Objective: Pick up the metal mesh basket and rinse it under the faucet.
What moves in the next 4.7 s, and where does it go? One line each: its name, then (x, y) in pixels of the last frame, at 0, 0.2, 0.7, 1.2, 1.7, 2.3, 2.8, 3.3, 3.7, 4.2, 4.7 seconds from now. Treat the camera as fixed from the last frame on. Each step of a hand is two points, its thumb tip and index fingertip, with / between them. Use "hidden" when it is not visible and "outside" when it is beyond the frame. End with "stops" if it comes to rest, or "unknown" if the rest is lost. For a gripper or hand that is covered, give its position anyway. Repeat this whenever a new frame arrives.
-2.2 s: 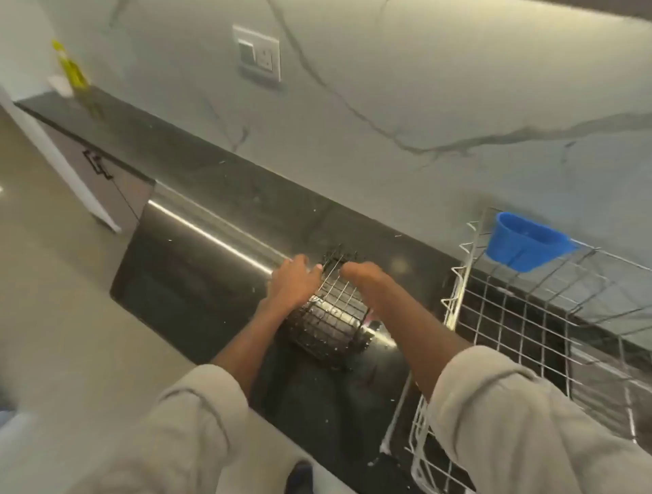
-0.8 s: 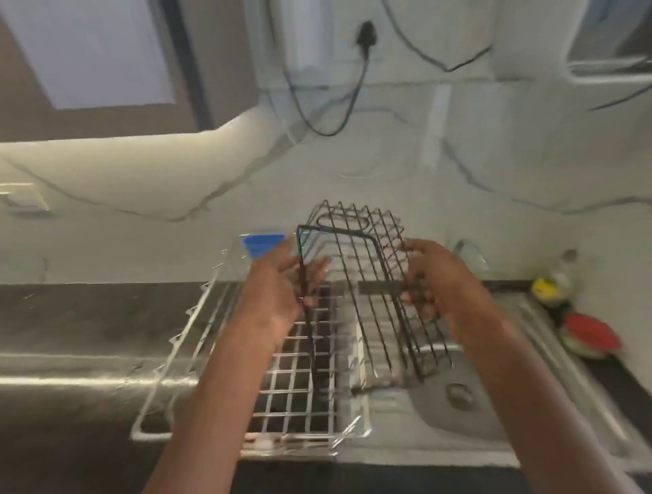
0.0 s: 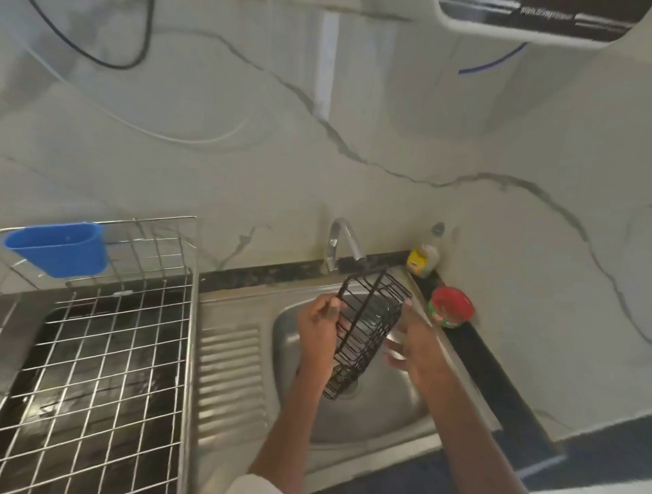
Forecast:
black wire mesh basket: (364, 328) (364, 327) (369, 329) (363, 323) (352, 313) (369, 314) (370, 316) (345, 324) (342, 319) (362, 308) (334, 313)
left hand: (335, 303)/(342, 309) (341, 304)/(347, 317) (335, 270)/(333, 281) (319, 272)/(322, 285) (347, 304)/(329, 299) (353, 304)/(349, 281) (353, 307)/(359, 308) (327, 345)/(313, 314) (313, 329)/(313, 304) (330, 304)/(332, 300) (305, 337)/(299, 306)
right hand: (401, 299)/(393, 307) (391, 292)/(384, 309) (372, 302)/(381, 316) (369, 299)/(378, 317) (361, 292)/(364, 300) (393, 287)/(388, 291) (389, 295)/(381, 296) (363, 298)/(362, 308) (365, 278)/(359, 291) (386, 278)/(383, 283) (357, 284)/(353, 280)

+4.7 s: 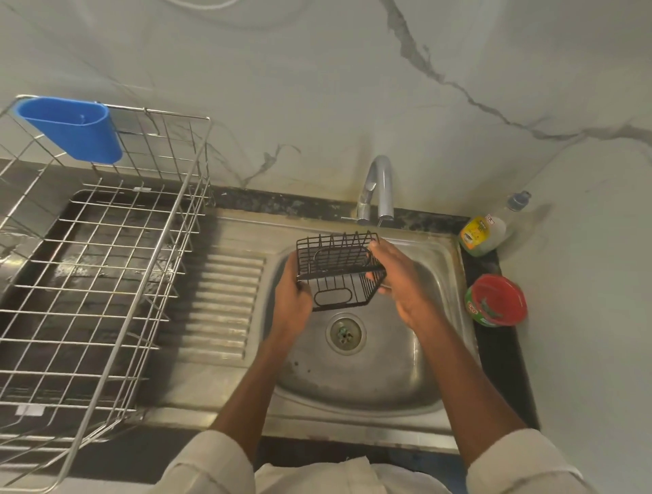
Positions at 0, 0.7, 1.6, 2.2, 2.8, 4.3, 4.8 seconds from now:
black wire mesh basket: (339, 270) (396, 285) (343, 265) (328, 268) (394, 294) (354, 281) (359, 293)
left hand: (303, 286)/(306, 251) (371, 258)/(377, 246) (317, 289)/(311, 252) (324, 304)/(304, 262) (348, 294)/(364, 257) (326, 236)/(327, 242) (331, 273)/(350, 294)
right hand: (373, 246)/(374, 239) (428, 273)/(417, 280) (368, 248)/(372, 250) (350, 247)/(355, 247) (430, 266)/(422, 289) (373, 257)/(380, 271) (386, 294)/(394, 289)

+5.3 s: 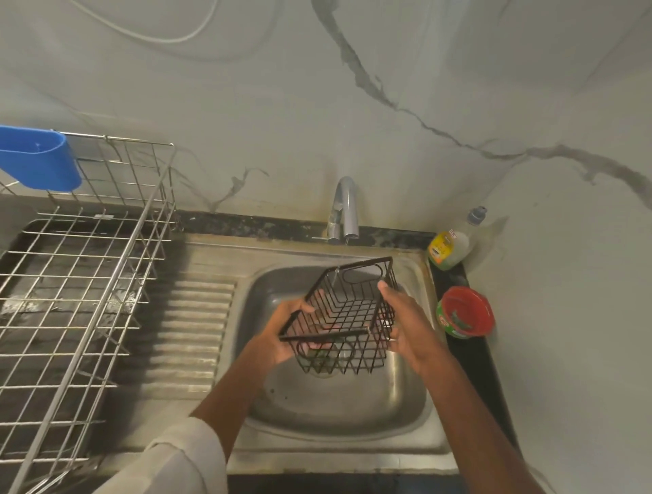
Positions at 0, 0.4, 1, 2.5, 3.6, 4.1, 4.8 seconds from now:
black wire mesh basket: (343, 318) (330, 331) (299, 281) (315, 332) (291, 271) (335, 291) (357, 292)
left hand: (318, 315)/(325, 300) (301, 321)/(304, 308) (269, 298)/(263, 274) (281, 270)/(284, 285) (285, 298)/(249, 252) (304, 294)/(305, 242) (324, 271)/(332, 254)
right hand: (378, 286)/(383, 290) (356, 339)/(363, 283) (337, 296)/(327, 251) (343, 282)/(335, 304) (327, 233)/(319, 239) (365, 279)/(365, 266) (358, 303)/(389, 266)

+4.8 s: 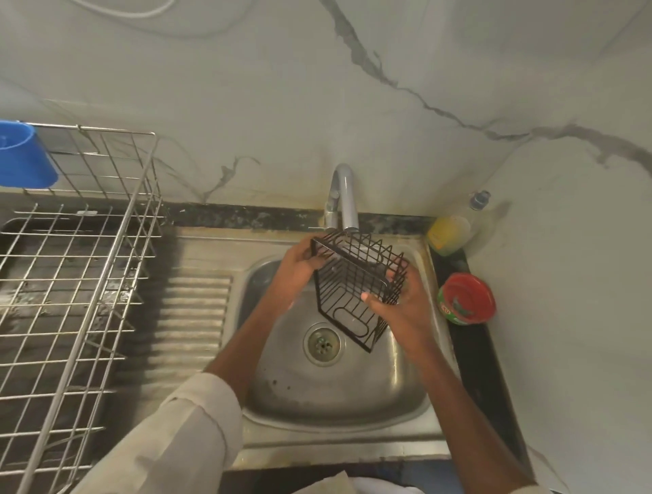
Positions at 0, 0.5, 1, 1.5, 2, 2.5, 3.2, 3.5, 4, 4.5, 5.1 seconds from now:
black wire mesh basket: (359, 285) (337, 279) (317, 278) (370, 310) (389, 278) (361, 279) (315, 298) (356, 310) (354, 346) (355, 319) (358, 329)
chrome faucet lever: (319, 227) (319, 227) (319, 227) (319, 227) (319, 227) (319, 227) (319, 227) (319, 227) (328, 227) stops
left hand: (323, 263)/(331, 246) (301, 299)/(301, 259) (310, 302)/(286, 267) (353, 275)/(353, 279) (343, 288)/(346, 278) (298, 280)/(298, 266) (272, 307)/(272, 299) (298, 216)/(307, 233) (329, 231)/(334, 236) (315, 310)/(323, 292) (318, 314)/(320, 327)
right hand: (360, 297)/(391, 258) (360, 291)/(359, 243) (347, 261)/(344, 242) (386, 303)/(412, 284) (396, 306)/(449, 287) (380, 304)/(392, 282) (334, 264)/(325, 256) (387, 298)/(387, 284) (392, 326)/(388, 327) (379, 329)/(390, 309) (397, 347)/(398, 316)

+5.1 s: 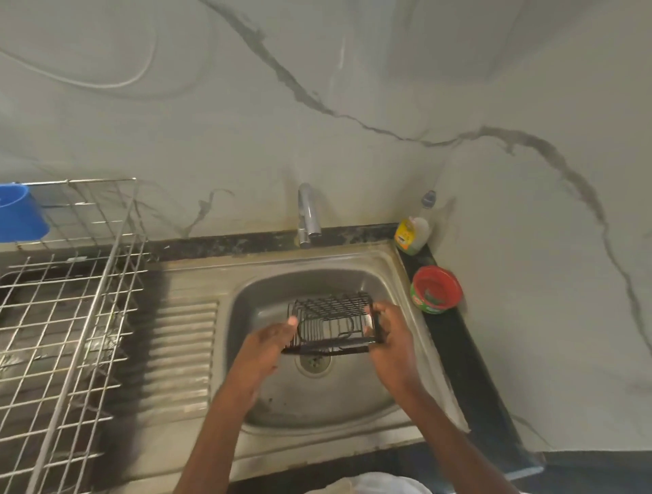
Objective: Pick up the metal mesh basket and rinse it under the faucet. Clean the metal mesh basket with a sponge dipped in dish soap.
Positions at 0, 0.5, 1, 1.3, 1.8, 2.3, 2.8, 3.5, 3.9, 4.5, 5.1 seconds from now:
black wire mesh basket: (331, 324) (353, 309) (337, 307) (338, 309) (351, 312) (345, 322) (344, 333) (338, 344) (325, 335) (317, 327) (314, 323)
small green scrub sponge: (430, 296) (430, 296) (429, 295) hidden hidden hidden hidden hidden (426, 286) (315, 310) (309, 295)
left hand: (292, 315)/(298, 328) (312, 293)/(333, 304) (321, 295)/(323, 288) (322, 295)/(324, 289) (329, 299)/(335, 295) (322, 309)/(328, 303) (321, 320)/(328, 314) (309, 312)/(325, 313) (284, 294)/(327, 302) (272, 281)/(339, 293) (296, 283)/(327, 291)
right hand: (370, 336)/(366, 307) (381, 333)/(381, 318) (435, 294)/(436, 291) (423, 286)/(432, 276) (423, 288)/(430, 276) (419, 287)/(429, 276) (420, 287)/(427, 277) (416, 284)/(420, 275) (421, 273)/(421, 267) (320, 306)/(305, 301) (316, 288)/(302, 280)

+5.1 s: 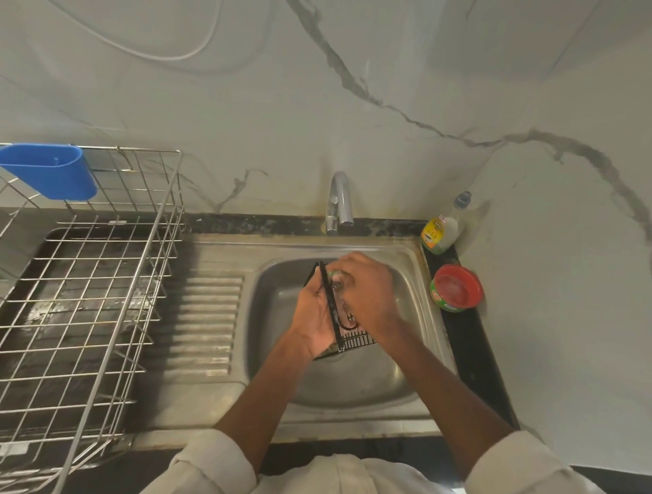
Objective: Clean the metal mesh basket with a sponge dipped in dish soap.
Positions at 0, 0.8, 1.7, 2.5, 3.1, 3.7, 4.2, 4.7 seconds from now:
black wire mesh basket: (339, 309) (335, 303) (326, 298) (335, 312) (336, 305) (331, 303) (328, 301) (338, 304)
small green scrub sponge: (337, 281) (343, 274) (322, 311) (323, 274) (334, 275) (354, 300) (351, 304) (354, 293)
left hand: (325, 268)/(355, 280) (327, 270)/(357, 278) (305, 261)/(338, 266) (315, 270)/(346, 275) (315, 265)/(351, 273) (306, 268)/(355, 275) (298, 266)/(348, 271) (312, 268)/(357, 276)
right hand: (345, 276)/(332, 266) (343, 276)/(339, 272) (338, 309)/(328, 306) (331, 280)/(319, 281) (351, 269)/(340, 262) (361, 295)/(352, 290) (361, 299)/(354, 293) (362, 291)/(352, 281)

